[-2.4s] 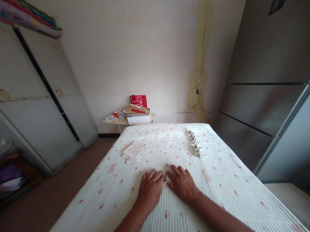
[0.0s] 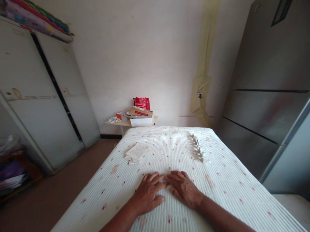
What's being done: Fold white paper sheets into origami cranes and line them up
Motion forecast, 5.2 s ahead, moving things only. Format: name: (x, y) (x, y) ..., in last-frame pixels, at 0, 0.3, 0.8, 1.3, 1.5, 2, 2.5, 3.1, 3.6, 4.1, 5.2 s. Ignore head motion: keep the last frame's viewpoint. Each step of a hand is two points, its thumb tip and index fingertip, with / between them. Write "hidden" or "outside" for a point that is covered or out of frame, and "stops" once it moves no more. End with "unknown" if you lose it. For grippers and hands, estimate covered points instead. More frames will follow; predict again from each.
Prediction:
small folded printed white paper: (166, 181) (165, 182) (166, 181) (169, 182) (169, 181) (170, 181) (169, 173) (169, 176) (168, 175) (167, 172) (165, 179)
left hand: (160, 200)/(167, 187) (161, 200)/(166, 188) (161, 201)/(168, 186) (160, 200)/(168, 186) (162, 198)/(168, 182) (165, 184)/(169, 183) (165, 172)/(165, 177) (167, 175)/(162, 179) (163, 174)/(162, 164) (165, 176)/(162, 163) (161, 176)/(162, 167)
right hand: (173, 190)/(165, 179) (168, 185)/(165, 181) (168, 181)/(170, 183) unknown

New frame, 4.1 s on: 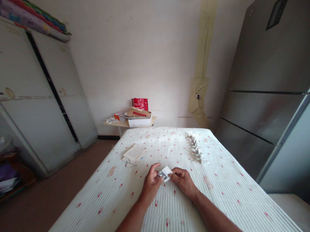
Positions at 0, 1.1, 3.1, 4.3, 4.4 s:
small folded printed white paper: (165, 174) (163, 181) stops
right hand: (169, 174)/(170, 179) (171, 183)/(165, 180) (169, 181)/(167, 184) (167, 178)/(167, 180) (167, 178)/(167, 180)

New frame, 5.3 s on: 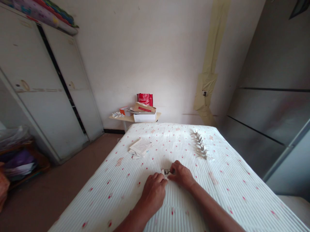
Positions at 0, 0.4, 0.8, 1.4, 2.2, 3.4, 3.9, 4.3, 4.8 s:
small folded printed white paper: (166, 173) (166, 173) (167, 173) (167, 173) (169, 175) (168, 179) (167, 178) (166, 180) (165, 181)
left hand: (163, 186)/(167, 187) (163, 186)/(167, 187) (162, 186)/(167, 187) (162, 186)/(167, 187) (164, 183)/(167, 182) (161, 183)/(167, 180) stops
right hand: (172, 175)/(172, 173) (173, 175)/(172, 173) (175, 172)/(173, 171) (173, 169)/(174, 170) (176, 173)/(170, 174) (178, 179)/(171, 180) (174, 181)/(169, 183) (170, 181)/(166, 184) (171, 183)/(166, 184)

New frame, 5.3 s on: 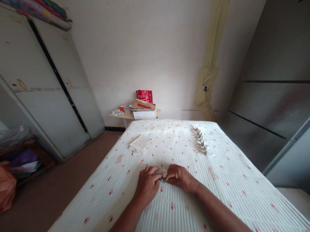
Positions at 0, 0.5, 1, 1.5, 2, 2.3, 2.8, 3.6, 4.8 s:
left hand: (157, 181)/(165, 177) (160, 180)/(165, 177) (160, 180)/(165, 176) (160, 181)/(165, 177) (160, 181)/(167, 180) (163, 183)/(168, 183) (161, 183)/(168, 183) (160, 184)/(167, 184) (161, 188)/(167, 187)
right hand: (167, 181)/(165, 183) (167, 180)/(166, 181) (168, 175)/(167, 180) (168, 175)/(167, 179) (168, 176)/(167, 178) (169, 175)/(168, 178) (171, 177)/(171, 175) (171, 176)/(171, 175) (171, 177)/(169, 178)

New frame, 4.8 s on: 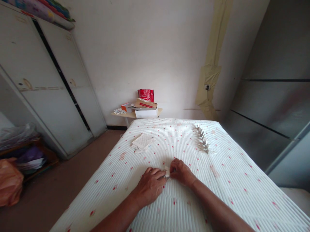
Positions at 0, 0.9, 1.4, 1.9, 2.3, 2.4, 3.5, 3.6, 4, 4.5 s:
left hand: (163, 185)/(169, 183) (164, 181)/(167, 183) (165, 175)/(162, 171) (163, 175)/(163, 170) (165, 176)/(163, 170) (165, 177)/(163, 171) (160, 170)/(165, 170) (160, 173)/(165, 173) (162, 177)/(165, 181) (163, 176)/(165, 179)
right hand: (173, 174)/(171, 175) (175, 170)/(170, 167) (172, 173)/(168, 169) (173, 174)/(169, 170) (172, 174)/(169, 171) (173, 174)/(170, 171) (170, 172)/(171, 176) (170, 173)/(171, 176) (174, 178)/(172, 180) (174, 174)/(172, 178)

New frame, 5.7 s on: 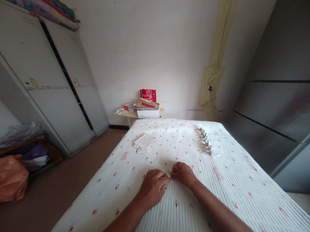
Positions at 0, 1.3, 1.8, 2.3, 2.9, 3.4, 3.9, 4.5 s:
left hand: (164, 185)/(171, 182) (165, 185)/(171, 183) (165, 186)/(172, 182) (164, 187)/(174, 179) (165, 187)/(174, 179) (166, 185)/(172, 181) (166, 175)/(168, 178) (167, 183)/(170, 177)
right hand: (174, 176)/(172, 176) (181, 174)/(179, 177) (179, 173)/(177, 175) (180, 173)/(179, 175) (183, 172)/(181, 172) (185, 173)/(180, 170) (180, 172)/(169, 170) (175, 177)/(172, 179)

